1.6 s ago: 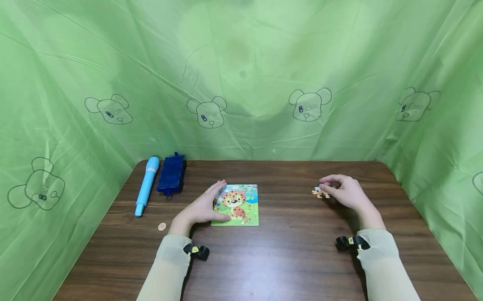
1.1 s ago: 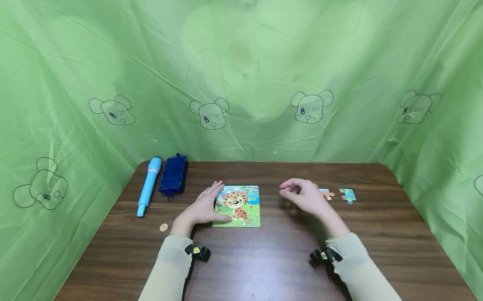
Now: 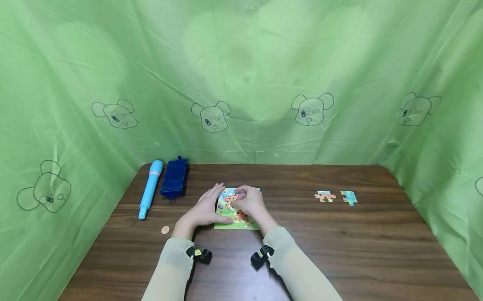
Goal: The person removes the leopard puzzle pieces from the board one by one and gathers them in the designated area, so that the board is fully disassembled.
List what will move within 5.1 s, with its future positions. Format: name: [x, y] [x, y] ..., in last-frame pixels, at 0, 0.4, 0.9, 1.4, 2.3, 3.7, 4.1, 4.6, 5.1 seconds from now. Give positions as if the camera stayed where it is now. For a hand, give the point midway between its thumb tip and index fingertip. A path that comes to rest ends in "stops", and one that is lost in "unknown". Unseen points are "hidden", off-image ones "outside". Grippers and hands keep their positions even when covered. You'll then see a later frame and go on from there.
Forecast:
corner puzzle piece with sky and leopard ear: [227, 193] [227, 193] [227, 193] [228, 193] [229, 194] [255, 190] [281, 186] [301, 183] [300, 193]
right hand: [232, 199] [232, 201] [233, 201] [228, 196] [230, 195] [257, 190] [284, 185] [306, 183] [304, 193]

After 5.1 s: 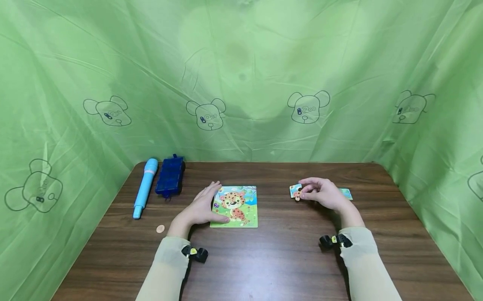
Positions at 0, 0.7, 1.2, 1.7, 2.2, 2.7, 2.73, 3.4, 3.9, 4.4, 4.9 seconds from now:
right hand: [300, 191] [302, 192] [302, 193] [302, 194] [299, 189] [274, 184] [272, 185] [250, 205] stops

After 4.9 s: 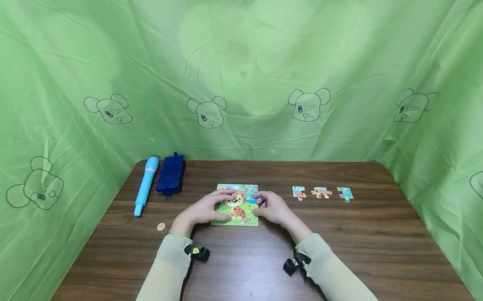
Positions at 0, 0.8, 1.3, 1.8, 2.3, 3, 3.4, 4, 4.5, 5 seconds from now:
edge puzzle piece with pond and grass: [249, 203] [250, 203] [250, 202] [252, 201] [253, 199] [267, 190] [301, 190] [345, 196] [349, 209] [349, 210]
right hand: [251, 206] [251, 208] [248, 204] [253, 205] [254, 202] [269, 190] [306, 188] [352, 198] [358, 208] [355, 209]

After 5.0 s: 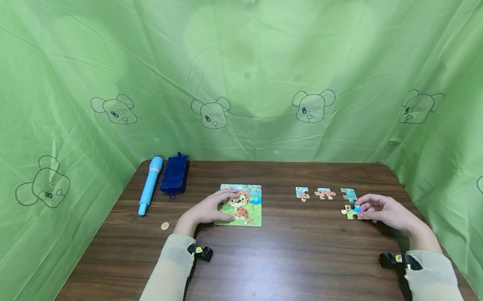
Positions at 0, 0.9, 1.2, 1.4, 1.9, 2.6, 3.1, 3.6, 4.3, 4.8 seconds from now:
right hand: [359, 211] [361, 213] [360, 212] [359, 209] [324, 200] [259, 202] [241, 200] [240, 203] stops

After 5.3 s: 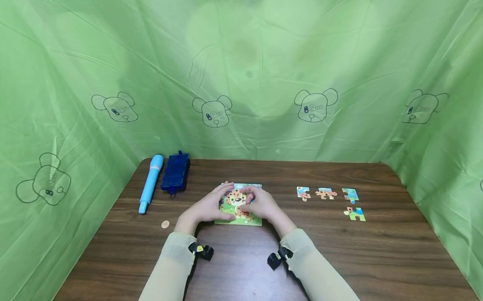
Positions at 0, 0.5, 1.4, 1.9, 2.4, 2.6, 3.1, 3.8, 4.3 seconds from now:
center puzzle piece with leopard face: [239, 201] [239, 201] [239, 200] [240, 199] [243, 199] [246, 200] [259, 193] [300, 195] [327, 201]
right hand: [238, 202] [238, 201] [240, 201] [242, 196] [246, 194] [247, 195] [261, 187] [305, 192] [333, 198]

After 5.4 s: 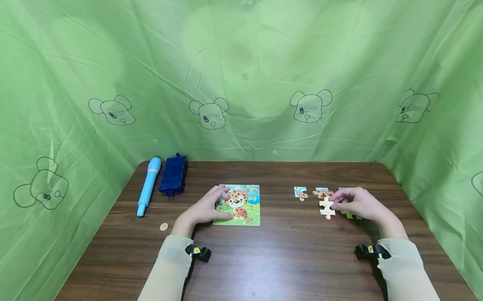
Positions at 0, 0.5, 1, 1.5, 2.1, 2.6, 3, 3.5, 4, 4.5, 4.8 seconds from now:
left hand: [229, 211] [228, 211] [229, 211] [229, 211] [229, 210] [230, 207] [229, 201] stops
right hand: [332, 205] [332, 206] [332, 207] [332, 208] [331, 205] [305, 196] [272, 208] [242, 199] [229, 202] stops

